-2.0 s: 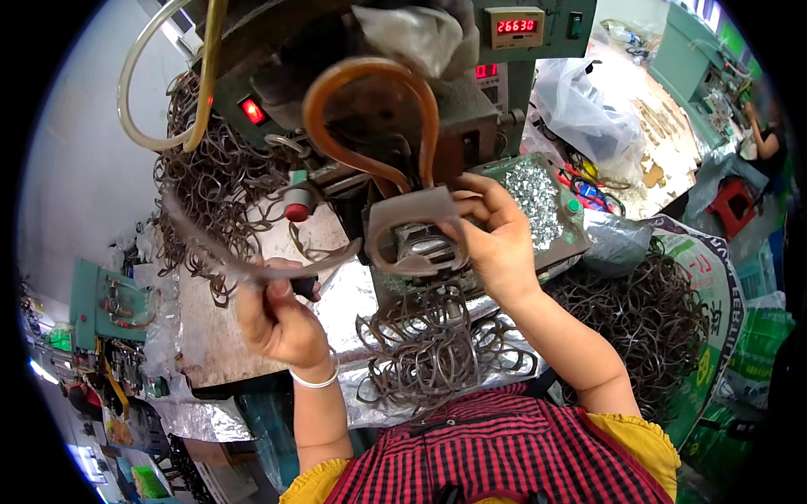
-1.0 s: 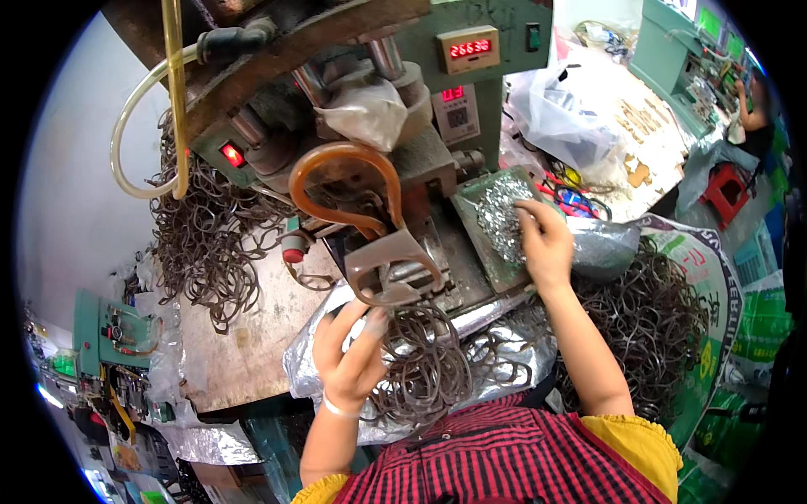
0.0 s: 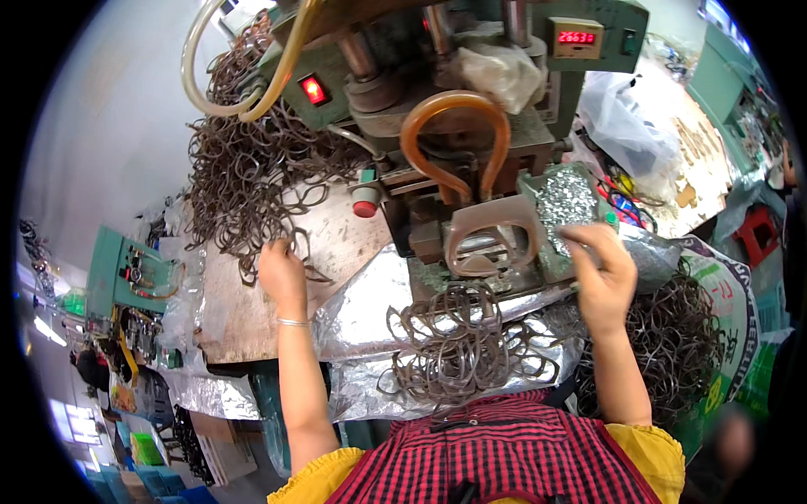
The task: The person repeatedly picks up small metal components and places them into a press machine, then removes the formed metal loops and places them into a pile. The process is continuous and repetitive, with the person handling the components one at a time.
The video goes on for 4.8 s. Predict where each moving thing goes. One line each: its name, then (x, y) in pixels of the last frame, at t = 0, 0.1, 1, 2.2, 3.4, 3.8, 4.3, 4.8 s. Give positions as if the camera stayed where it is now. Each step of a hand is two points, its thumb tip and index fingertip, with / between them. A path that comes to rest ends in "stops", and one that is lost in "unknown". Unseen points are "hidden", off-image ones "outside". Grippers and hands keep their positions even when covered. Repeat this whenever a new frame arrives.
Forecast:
brown eyeglass frame: (290, 256) (293, 254) (374, 237) (516, 226) (493, 237) (483, 292) hidden hidden
brown eyeglass frame: hidden hidden hidden hidden (307, 227) (359, 211) (311, 265) (461, 239)
left hand: (289, 248)/(287, 243) (292, 250)/(285, 254) (395, 267)/(400, 247) (456, 279)/(469, 274) (303, 225)/(303, 219) (366, 224)/(365, 222) (334, 284)/(332, 261) (461, 264)/(482, 253)
right hand: (576, 245)/(572, 230) (537, 219)/(535, 198) (575, 255)/(582, 230) (570, 198)/(567, 185) (508, 220)/(513, 192) (488, 218)/(495, 178) (595, 262)/(609, 241) (579, 215)/(582, 209)

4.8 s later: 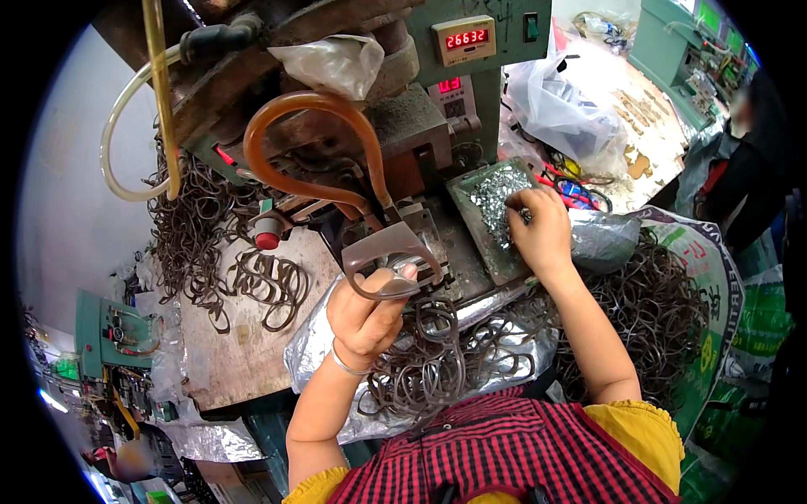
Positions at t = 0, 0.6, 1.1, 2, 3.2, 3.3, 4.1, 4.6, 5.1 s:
brown eyeglass frame: (391, 262) (451, 236) (451, 236) (405, 259) hidden hidden hidden hidden hidden
brown eyeglass frame: hidden hidden (229, 288) (243, 290) (394, 263) (397, 262) (304, 252) (419, 235) hidden
brown eyeglass frame: hidden hidden hidden hidden (287, 306) (287, 306) (294, 302) (296, 300) (235, 240)
left hand: (394, 287)/(406, 274) (361, 334)/(356, 321) (237, 279)/(234, 279) (252, 295)/(242, 276) (382, 294)/(394, 281) (379, 298)/(389, 284) (263, 294)/(256, 276) (288, 306)/(285, 294) (251, 264)/(232, 242)
right hand: (515, 211)/(516, 204) (535, 206)/(536, 198) (517, 209)/(516, 200) (422, 234)/(430, 197) (513, 218)/(512, 213) (518, 218)/(517, 214) (552, 242)/(552, 235) (423, 235)/(423, 207) (409, 261)/(412, 206)

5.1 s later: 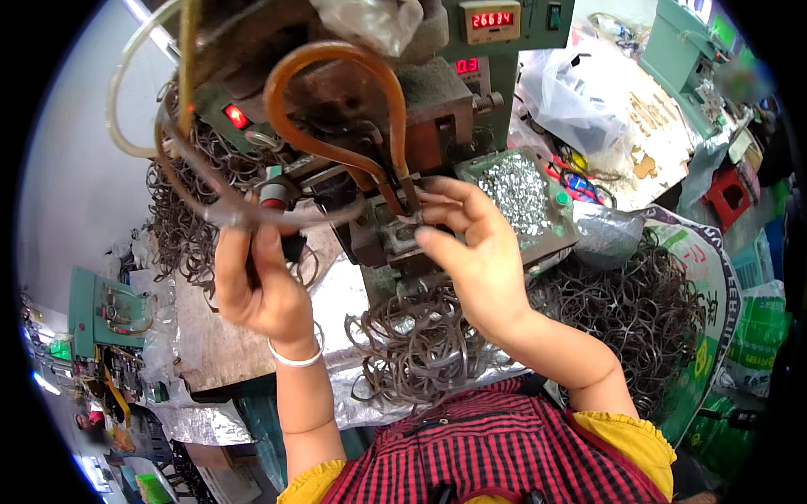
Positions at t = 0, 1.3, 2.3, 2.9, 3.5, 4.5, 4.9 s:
brown eyeglass frame: (240, 209) (509, 200) (509, 200) (424, 289) hidden hidden hidden
brown eyeglass frame: hidden hidden (287, 249) (248, 212) (295, 275) stops
bunch of brown eyeglass frames: (426, 345) (426, 345) (426, 345) (426, 345) (426, 345) (552, 326) (608, 331)
left hand: (257, 233)/(238, 208) (222, 293)/(216, 283) (281, 255)/(275, 241) (242, 236)/(215, 215) (287, 308)/(276, 304) (510, 338)/(507, 331) (539, 419)/(557, 407)
right hand: (422, 240)/(427, 184) (534, 192)/(531, 180) (458, 204)/(456, 174) (417, 219)/(425, 178) (454, 323)/(431, 308) (506, 347)/(498, 335) (601, 320)/(609, 298)

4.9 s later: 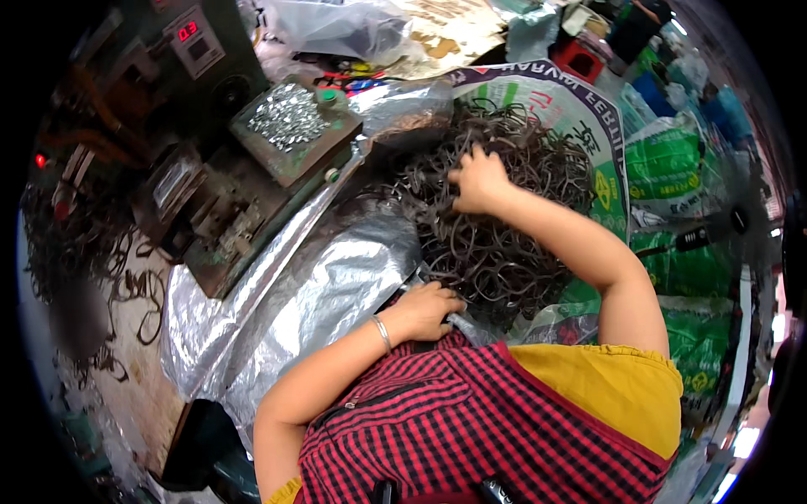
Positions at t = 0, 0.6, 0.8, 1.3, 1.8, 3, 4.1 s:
brown eyeglass frame: (149, 306) (149, 306) (149, 306) (149, 306) (167, 278) (201, 208) (262, 170)
brown eyeglass frame: hidden hidden hidden hidden hidden (77, 250) (113, 302)
left hand: (448, 328)/(461, 307) (446, 345)/(446, 341) (454, 336)/(445, 332) (132, 317)/(130, 309) (167, 241)/(170, 250) (180, 216)/(177, 194) (103, 294)/(115, 294)
right hand: (459, 201)/(458, 177) (491, 246)/(476, 210) (499, 147)/(508, 137) (392, 187)/(375, 170) (343, 143)/(342, 132) (306, 95)/(307, 95) (347, 120)/(343, 111)

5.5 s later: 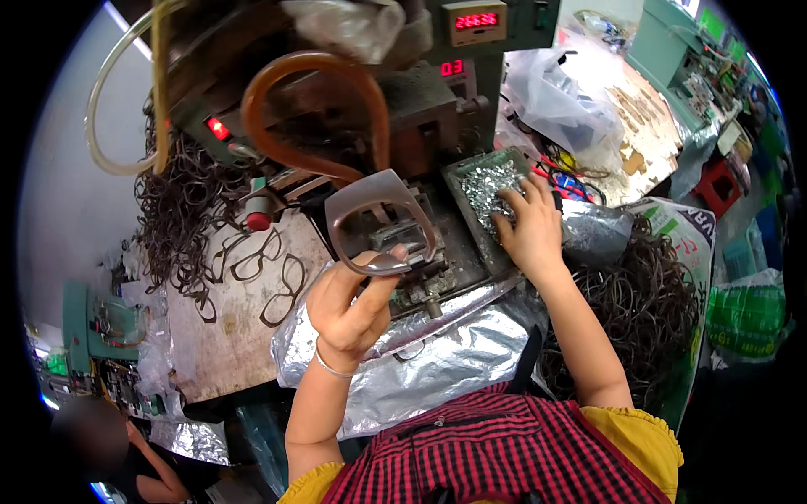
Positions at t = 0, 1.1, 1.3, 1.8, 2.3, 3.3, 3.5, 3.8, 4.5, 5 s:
brown eyeglass frame: (381, 223) (440, 226) (440, 226) (440, 226) (427, 306) (431, 347) stops
brown eyeglass frame: hidden hidden hidden (201, 281) (228, 259) (378, 250) (382, 249) (403, 245) (403, 245) (394, 238)
left hand: (378, 275)/(398, 261) (200, 321)/(195, 310) (229, 260)/(233, 247) (199, 275)/(197, 272) (239, 268)/(212, 229) (374, 269)/(401, 257) (379, 270)/(399, 260) (349, 331)/(358, 318) (388, 429)/(389, 426) (250, 259)/(246, 272)
right hand: (501, 216)/(505, 194) (537, 185)/(529, 182) (486, 176)/(484, 168) (467, 226)/(462, 202) (402, 233)/(408, 186) (510, 186)/(512, 184) (478, 215)/(481, 206) (497, 238)/(500, 229) (481, 352)/(473, 351) (437, 219)/(429, 203)

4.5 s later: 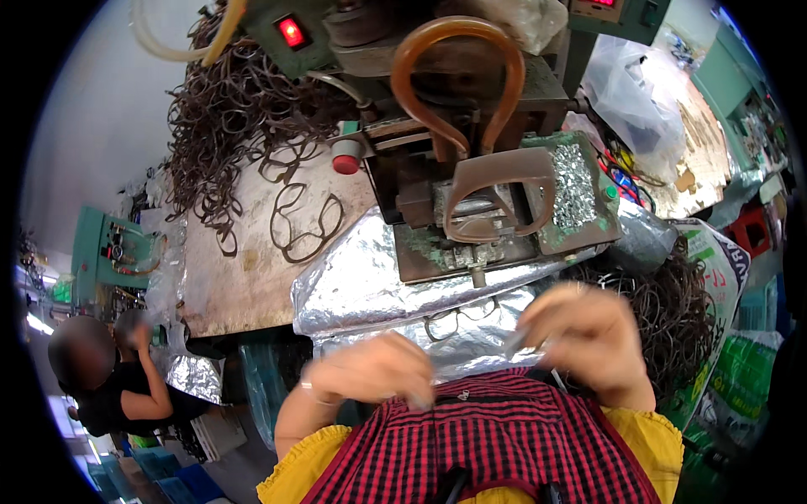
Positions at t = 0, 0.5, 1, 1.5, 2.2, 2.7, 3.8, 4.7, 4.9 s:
brown eyeglass frame: (499, 195) (465, 191) (473, 312) stops
brown eyeglass frame: (285, 214) (283, 203) (235, 229) (442, 208) (458, 214) (458, 214) (448, 363) hidden hidden
brown eyeglass frame: (315, 231) (315, 231) (315, 231) (315, 231) (315, 231) (287, 205) (382, 200) (485, 204) (485, 204)
left hand: (414, 402)/(412, 397) (285, 191)/(278, 205) (279, 242)/(254, 209) (441, 232)/(464, 232) (309, 254)/(305, 233) (294, 206)/(294, 202) (379, 251)/(383, 229) (361, 243)/(365, 223) (272, 201)/(270, 181)
right hand: (536, 336)/(527, 334) (515, 183)/(511, 164) (484, 200)/(487, 147) (570, 203)/(583, 200) (580, 180)/(580, 170) (600, 207)/(602, 200) (522, 207)/(521, 162) (589, 185)/(593, 180) (587, 191)/(590, 182)

